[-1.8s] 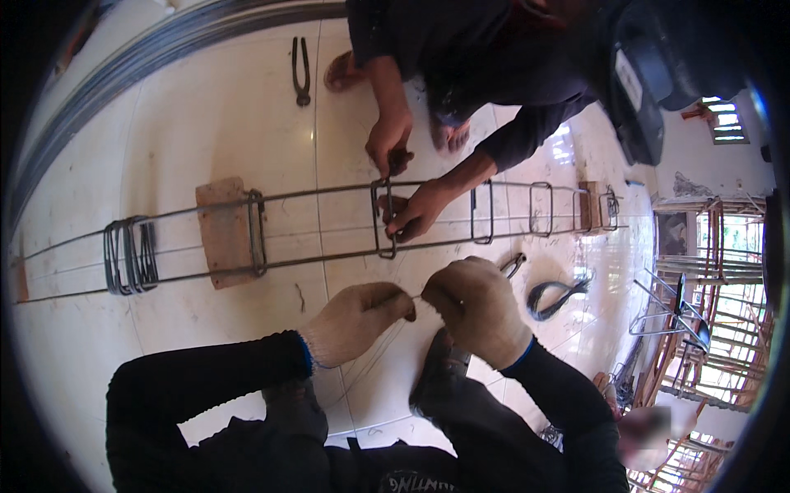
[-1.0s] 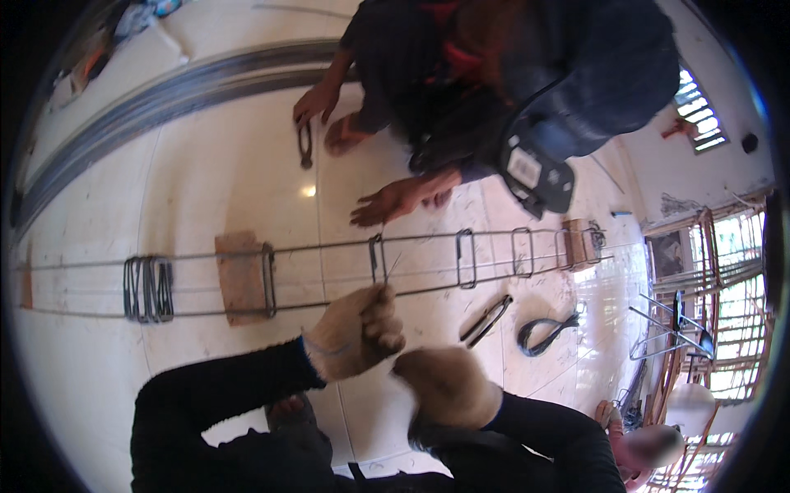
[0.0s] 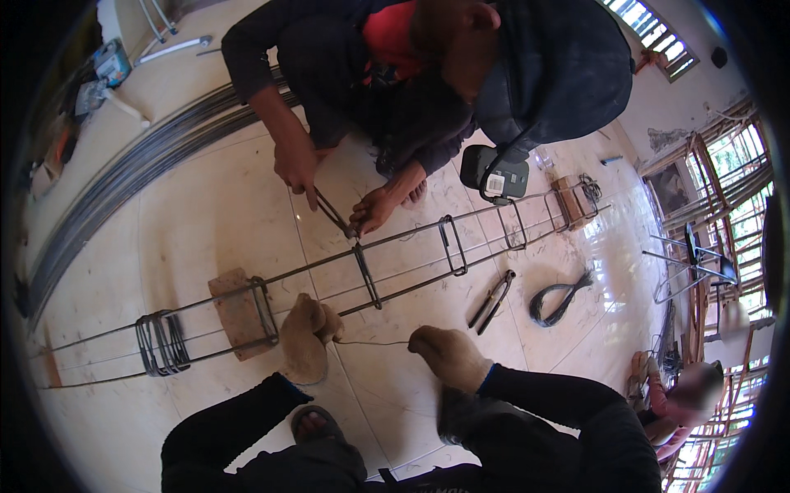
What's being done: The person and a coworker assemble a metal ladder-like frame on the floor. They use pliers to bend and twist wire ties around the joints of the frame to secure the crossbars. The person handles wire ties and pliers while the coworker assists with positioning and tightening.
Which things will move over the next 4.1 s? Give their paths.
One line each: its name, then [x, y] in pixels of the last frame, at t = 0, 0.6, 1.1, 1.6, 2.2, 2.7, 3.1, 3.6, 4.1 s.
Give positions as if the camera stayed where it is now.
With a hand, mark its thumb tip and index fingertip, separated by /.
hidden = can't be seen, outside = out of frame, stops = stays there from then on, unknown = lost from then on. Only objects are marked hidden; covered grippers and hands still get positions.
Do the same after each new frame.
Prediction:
thin tie wire strand: [373, 343] [393, 358] [375, 359] [381, 390] [390, 375] [380, 340] [398, 344] [399, 363] [436, 362]
left hand: [306, 298]/[314, 322] [391, 359]/[385, 353] [359, 354]/[360, 357] [347, 379]/[349, 378] [376, 384]/[371, 382] [321, 371]/[319, 369] [349, 373]/[350, 381] [352, 353]/[344, 351] [371, 383]/[361, 382]
right hand: [419, 342]/[414, 345] [402, 359]/[401, 358] [406, 371]/[397, 366] [418, 397]/[413, 393] [414, 374]/[404, 368] [444, 322]/[438, 325] [446, 321]/[435, 305] [445, 388]/[446, 383] [506, 336]/[502, 335]

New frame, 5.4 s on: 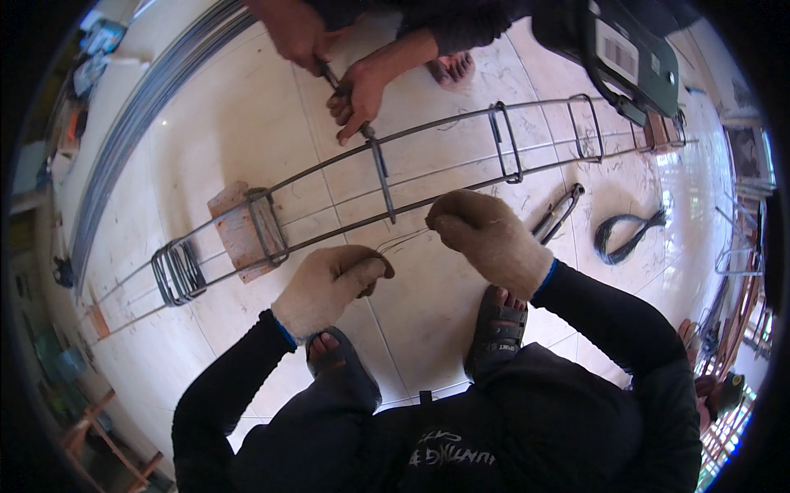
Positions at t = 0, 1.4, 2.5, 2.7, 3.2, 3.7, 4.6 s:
thin tie wire strand: [407, 237] [412, 295] [402, 226] [411, 220] [401, 229] [404, 223] [390, 231]
left hand: [375, 267]/[378, 277] [384, 275]/[376, 264] [384, 225]/[367, 179] [383, 218]/[355, 175] [385, 212]/[373, 170] [378, 199]/[372, 185] [379, 220]/[379, 213]
right hand: [441, 222]/[433, 221] [447, 317]/[434, 316] [414, 241]/[411, 256] [422, 238]/[418, 251] [408, 242]/[411, 260] [410, 236]/[405, 256] [400, 246]/[386, 240]

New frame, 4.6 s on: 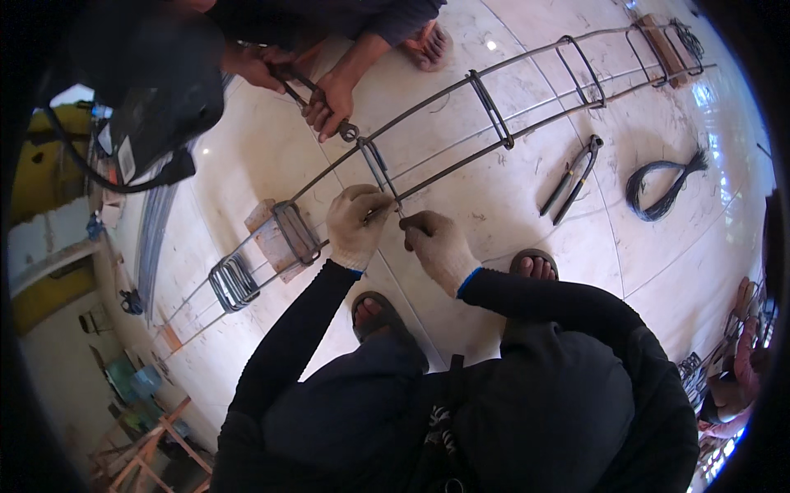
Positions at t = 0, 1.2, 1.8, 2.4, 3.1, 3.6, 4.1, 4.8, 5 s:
thin tie wire strand: [401, 214] [397, 263] [395, 263] [408, 244] [399, 221] [384, 205] [356, 223] [400, 273] [429, 261]
left hand: [389, 206]/[386, 200] [396, 213]/[403, 193] [388, 201]/[389, 191] [392, 191]/[399, 204] [392, 214]/[391, 223] [371, 196]/[357, 188] [311, 215]/[290, 204] [349, 248]/[318, 225] [412, 278]/[398, 247]
right hand: [413, 227]/[402, 223] [408, 213]/[393, 203] [415, 218]/[403, 212] [417, 228]/[398, 222] [401, 228]/[393, 222] [396, 213]/[405, 226] [393, 212]/[407, 226] [398, 216]/[426, 237] [399, 223]/[421, 233]

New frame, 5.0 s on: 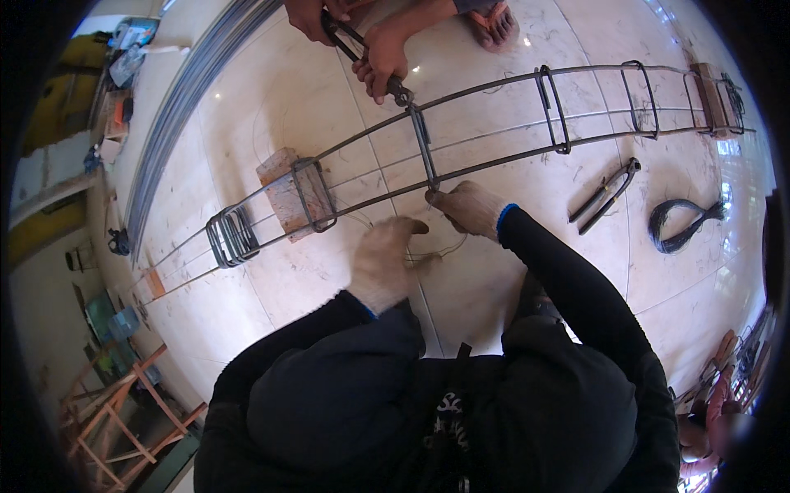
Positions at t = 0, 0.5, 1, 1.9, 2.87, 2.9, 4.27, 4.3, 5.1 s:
thin tie wire strand: [449, 249] [460, 271] [457, 270] [534, 226] [454, 198] [455, 198] [441, 210] [441, 211] [447, 205]
left hand: [431, 264]/[421, 229] [437, 280]/[435, 288] [429, 192]/[423, 174] [439, 189]/[432, 179] [441, 192]/[436, 178] [440, 192]/[435, 178] [429, 207]/[426, 182] [428, 210]/[427, 184] [433, 191]/[425, 181]
right hand: [426, 204]/[445, 218] [439, 211]/[423, 196] [431, 200]/[447, 210] [633, 275]/[640, 288] [464, 192]/[447, 172] [466, 191]/[450, 171] [435, 200]/[447, 184] [435, 200]/[448, 185] [442, 196]/[448, 179]

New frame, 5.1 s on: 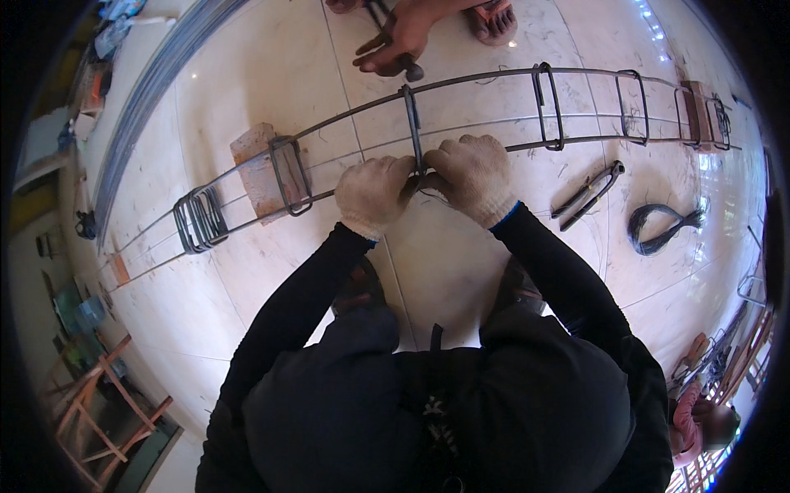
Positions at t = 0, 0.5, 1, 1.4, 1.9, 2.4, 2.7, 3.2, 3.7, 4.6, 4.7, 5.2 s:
thin tie wire strand: [431, 194] [429, 188] [420, 183] [438, 190] [428, 187] [420, 177] [428, 185] [428, 181] [440, 188] [428, 183] stops
left hand: [416, 179]/[409, 168] [420, 175]/[410, 168] [424, 179]/[415, 166] [425, 180]/[417, 164] [419, 181]/[417, 165] [415, 181]/[416, 164] [418, 178]/[416, 161] [421, 181]/[415, 163] [425, 190]/[419, 164] [416, 182]/[410, 166] [413, 184]/[407, 168] [421, 192]/[419, 192]
right hand: [425, 183]/[434, 167] [423, 179]/[434, 166] [428, 180]/[428, 160] [437, 198]/[445, 179] [442, 193]/[442, 191] [422, 181]/[434, 186] [435, 199]/[441, 200] [431, 191]/[441, 192] [461, 197]/[460, 190] [439, 183]/[441, 187] stops

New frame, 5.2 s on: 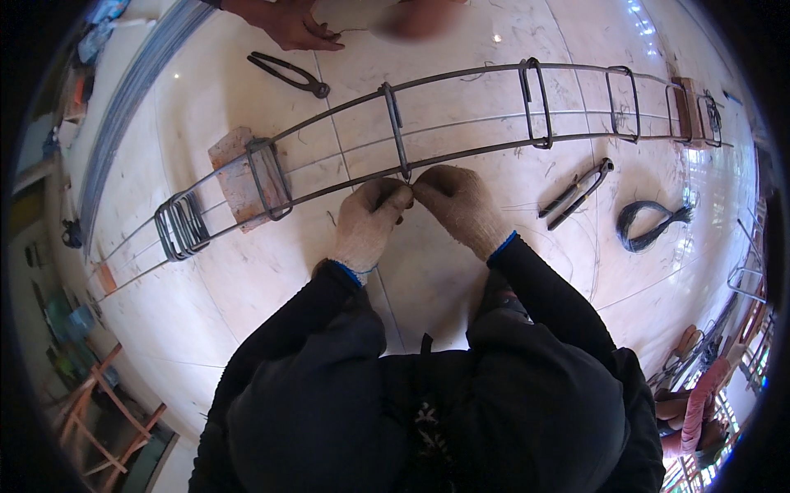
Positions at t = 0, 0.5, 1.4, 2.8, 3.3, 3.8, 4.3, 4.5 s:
thin tie wire strand: [411, 185] [411, 181] [412, 213] [465, 237] stops
long steel pincer pliers with yellow-marked handles: [576, 192] [576, 192] [576, 192] [573, 190] [635, 218] [594, 300] [464, 295] [448, 302]
left hand: [404, 194]/[402, 194] [400, 194]/[399, 188] [394, 191]/[401, 195] [428, 290]/[435, 283] [341, 221]/[344, 178] [371, 150]/[387, 139] [392, 136]/[392, 119] [376, 146]/[378, 124]
right hand: [419, 187]/[420, 191] [423, 185]/[416, 186] [405, 224]/[411, 211] [569, 180]/[587, 199] [634, 204]/[629, 203] [579, 323]/[581, 281] [462, 329]/[451, 300] [449, 329]/[427, 302]

